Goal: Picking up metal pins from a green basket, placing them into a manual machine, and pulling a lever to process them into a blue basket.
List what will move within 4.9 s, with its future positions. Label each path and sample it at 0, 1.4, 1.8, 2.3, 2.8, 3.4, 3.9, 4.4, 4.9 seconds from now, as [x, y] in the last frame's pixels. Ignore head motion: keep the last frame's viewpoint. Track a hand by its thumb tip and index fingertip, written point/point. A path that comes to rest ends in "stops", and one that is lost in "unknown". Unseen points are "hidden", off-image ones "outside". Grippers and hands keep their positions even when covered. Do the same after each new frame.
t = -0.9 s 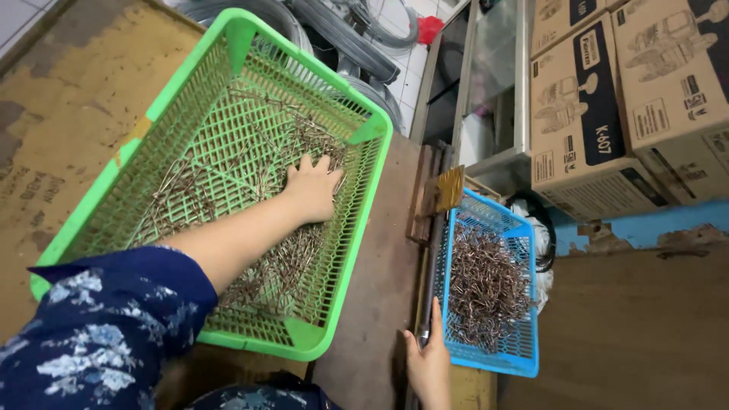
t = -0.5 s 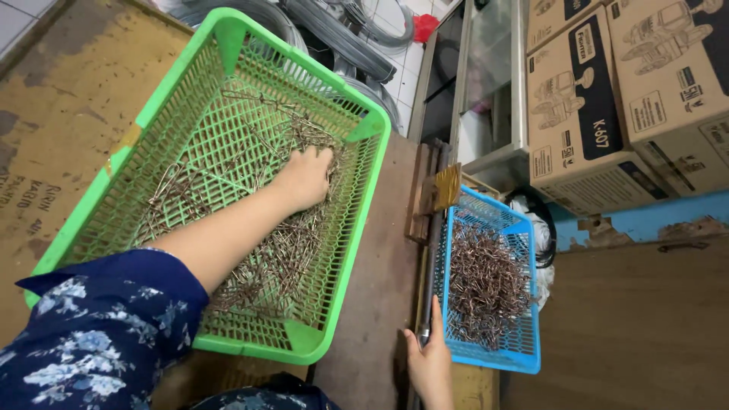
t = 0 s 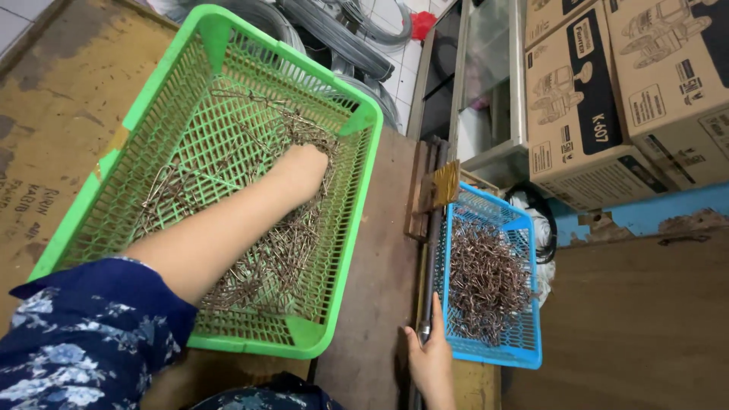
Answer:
bent copper-colored metal pin: hidden hidden [380, 196] [420, 217] [423, 210] [406, 199] [413, 196] [417, 198] [422, 201]
long steel machine lever: [428, 297] [426, 297] [426, 297] [428, 297] [426, 297] [455, 301] [457, 298] [449, 300] [439, 298]
left hand: [306, 171]/[311, 172] [322, 202]/[325, 199] [372, 201]/[360, 200] [401, 216]/[410, 220] [431, 199]/[427, 203] [402, 199]/[400, 196] [412, 193]/[408, 191] [410, 186]/[411, 176] [406, 192]/[401, 194]
right hand: [407, 329]/[437, 294] [408, 329]/[435, 293] [408, 329]/[436, 293] [408, 329]/[437, 292] [407, 329]/[434, 292] [436, 333]/[457, 286] [440, 339]/[461, 287] [432, 337]/[455, 288] [422, 334]/[444, 291]

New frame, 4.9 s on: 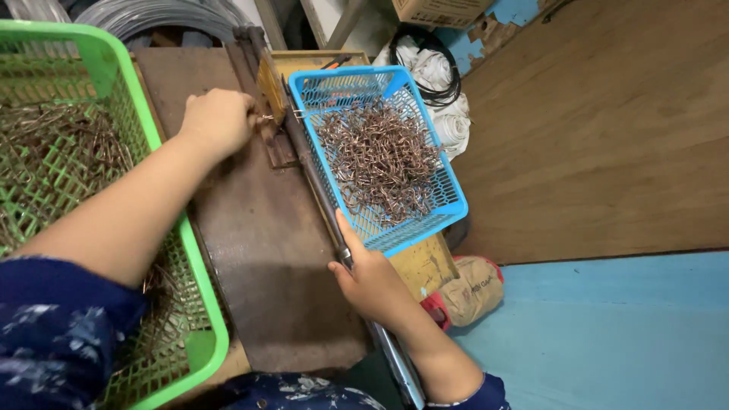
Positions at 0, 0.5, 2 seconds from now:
left hand: [255, 116]/[252, 121] [260, 118]/[256, 117] [353, 199]/[370, 171]
right hand: [332, 270]/[336, 212] [332, 269]/[336, 213] [328, 256]/[341, 222]

